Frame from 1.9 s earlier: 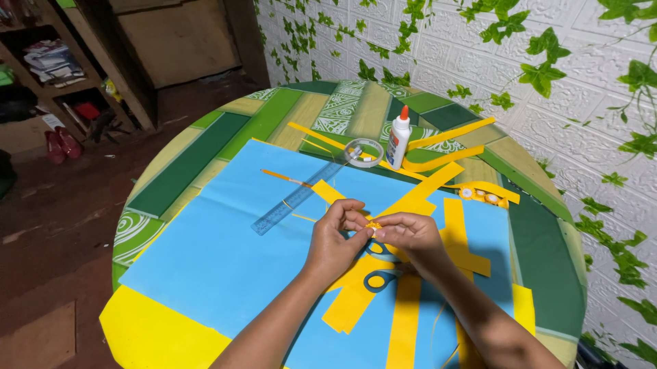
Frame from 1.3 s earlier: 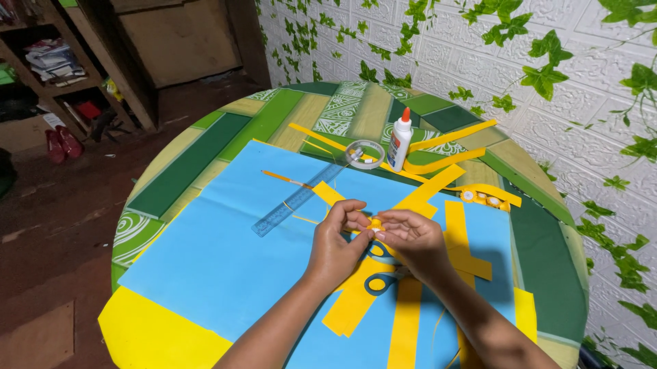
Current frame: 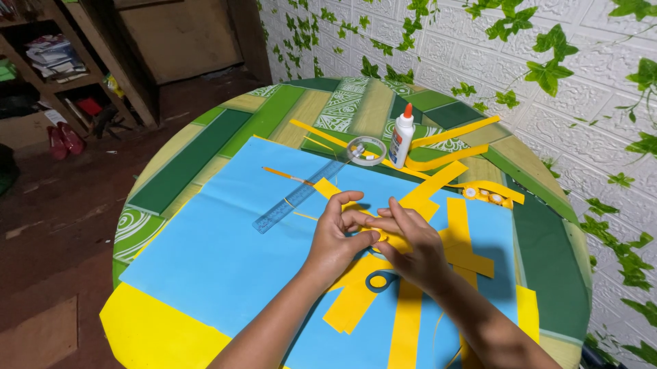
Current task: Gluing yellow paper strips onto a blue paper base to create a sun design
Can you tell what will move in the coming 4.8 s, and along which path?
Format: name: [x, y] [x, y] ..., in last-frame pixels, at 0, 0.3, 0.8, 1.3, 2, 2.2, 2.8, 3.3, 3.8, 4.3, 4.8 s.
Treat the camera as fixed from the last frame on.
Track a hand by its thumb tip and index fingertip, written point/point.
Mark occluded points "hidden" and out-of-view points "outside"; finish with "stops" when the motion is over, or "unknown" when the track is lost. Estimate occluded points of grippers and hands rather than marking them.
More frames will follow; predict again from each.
small rolled yellow paper coil: [379, 235] [379, 236] [376, 223] [377, 234] [381, 231] [379, 230] [386, 218] [381, 226] [379, 234] [381, 228] [385, 225]
left hand: [378, 237]/[364, 197] [379, 238]/[366, 199] [377, 229]/[367, 193] [382, 239]/[384, 208] [379, 235]/[373, 201] [375, 232]/[373, 200] [370, 220]/[371, 210] [381, 236]/[384, 214] [384, 238]/[388, 223] [382, 234]/[387, 218] [363, 217]/[372, 212]
right hand: [378, 240]/[387, 202] [382, 237]/[390, 200] [394, 219]/[391, 216] [383, 231]/[377, 204] [385, 223]/[370, 211] [390, 226]/[378, 213] [397, 223]/[389, 205] [387, 229]/[379, 209] [383, 232]/[377, 209] [388, 227]/[378, 203] [384, 236]/[382, 208]

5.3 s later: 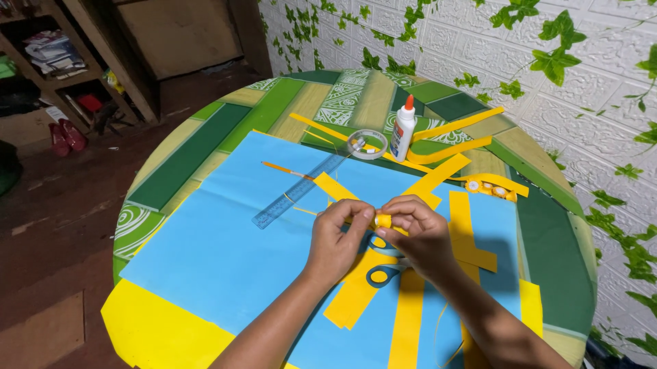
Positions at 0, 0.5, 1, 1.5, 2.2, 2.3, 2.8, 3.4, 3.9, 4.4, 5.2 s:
left hand: [368, 207]/[376, 216] [379, 216]/[382, 216] [360, 201]/[380, 207] [374, 222]/[378, 208] [374, 221]/[379, 211] [373, 221]/[380, 211] [375, 219]/[377, 209] [373, 220]/[376, 208] [378, 221]/[378, 212] [378, 220]/[377, 213] [362, 202]/[365, 220]
right hand: [380, 230]/[385, 214] [376, 234]/[383, 209] [380, 230]/[386, 214] [382, 229]/[389, 215] [385, 223]/[391, 217] [386, 223]/[390, 217] [388, 222]/[389, 206] [382, 231]/[385, 207] [384, 223]/[387, 206] [384, 224]/[382, 213] [400, 207]/[387, 208]

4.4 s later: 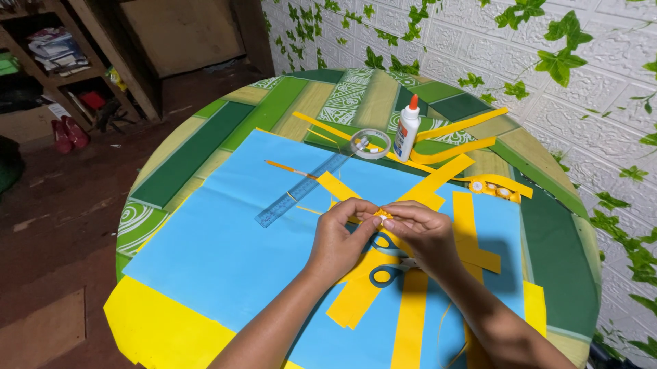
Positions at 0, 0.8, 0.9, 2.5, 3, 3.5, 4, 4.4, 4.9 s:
small rolled yellow paper coil: [383, 216] [390, 212] [391, 212] [492, 186] [501, 197] [524, 198] [518, 197] stops
wide yellow paper strip: [433, 181] [433, 181] [433, 181] [433, 181] [433, 181] [433, 181] [429, 185] [424, 185] [410, 211]
left hand: [381, 219]/[380, 213] [364, 202]/[367, 219] [362, 199]/[362, 226] unknown
right hand: [386, 223]/[384, 212] [403, 207]/[389, 208] [405, 206]/[392, 209] [494, 186]/[497, 186] [502, 196]/[510, 195] [531, 180]/[522, 186] [427, 191]/[416, 187] [400, 219]/[398, 195] [391, 209]/[391, 203]

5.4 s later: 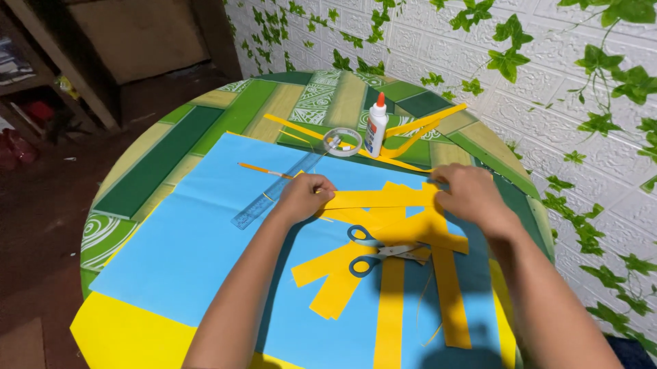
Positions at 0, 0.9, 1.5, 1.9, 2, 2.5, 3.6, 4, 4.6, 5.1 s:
wide yellow paper strip: [395, 198] [405, 204] [407, 207] stops
left hand: [332, 193]/[336, 193] [342, 199]/[345, 192] [337, 197]/[344, 196] [335, 201]/[342, 201] [335, 201]/[342, 202] [335, 201]/[339, 205] [333, 202]/[337, 204] [333, 202]/[337, 204] [325, 199]/[338, 203] [334, 205]/[345, 207]
right hand: [435, 196]/[429, 184] [386, 201]/[382, 196] [391, 204]/[385, 198] [393, 205]/[386, 202] stops

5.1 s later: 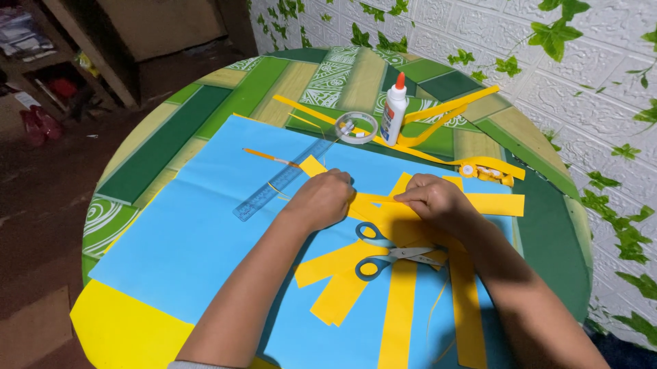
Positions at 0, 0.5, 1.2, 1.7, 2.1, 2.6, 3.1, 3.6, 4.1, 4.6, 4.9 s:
wide yellow paper strip: [427, 202] [427, 202] [429, 202] [428, 202] [429, 201] [428, 204] [400, 200] stops
left hand: [340, 197]/[353, 200] [348, 205]/[367, 197] [349, 205]/[370, 196] [349, 205]/[370, 196] [348, 206]/[370, 196] [352, 204]/[370, 197] [335, 196]/[347, 190] [352, 205]/[371, 194] [353, 206]/[374, 194] stops

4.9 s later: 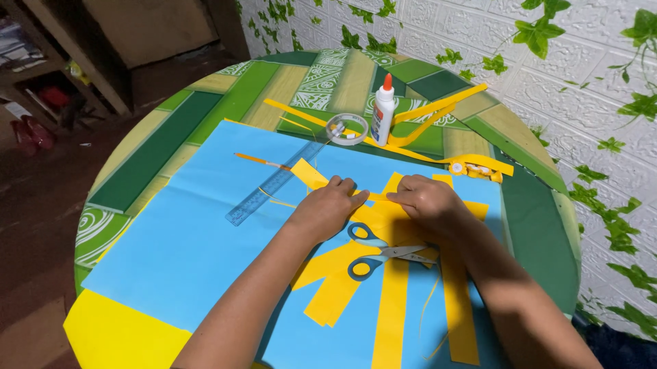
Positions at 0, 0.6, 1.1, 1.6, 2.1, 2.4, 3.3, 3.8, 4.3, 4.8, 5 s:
wide yellow paper strip: [395, 200] [395, 200] [395, 200] [395, 201] [392, 200] [391, 201] [374, 194] stops
left hand: [345, 205]/[367, 195] [345, 206]/[367, 195] [345, 206]/[367, 196] [345, 207]/[367, 196] [343, 200]/[364, 191] [339, 179]/[330, 183] [326, 179]/[330, 171] [348, 200]/[362, 196] stops
right hand: [400, 193]/[387, 196] [401, 194]/[387, 199] [402, 195]/[387, 200] [403, 194]/[387, 201] [408, 197]/[387, 200] [407, 197]/[385, 196] [392, 191]/[375, 187] [390, 192]/[378, 191] [389, 194]/[385, 196] stops

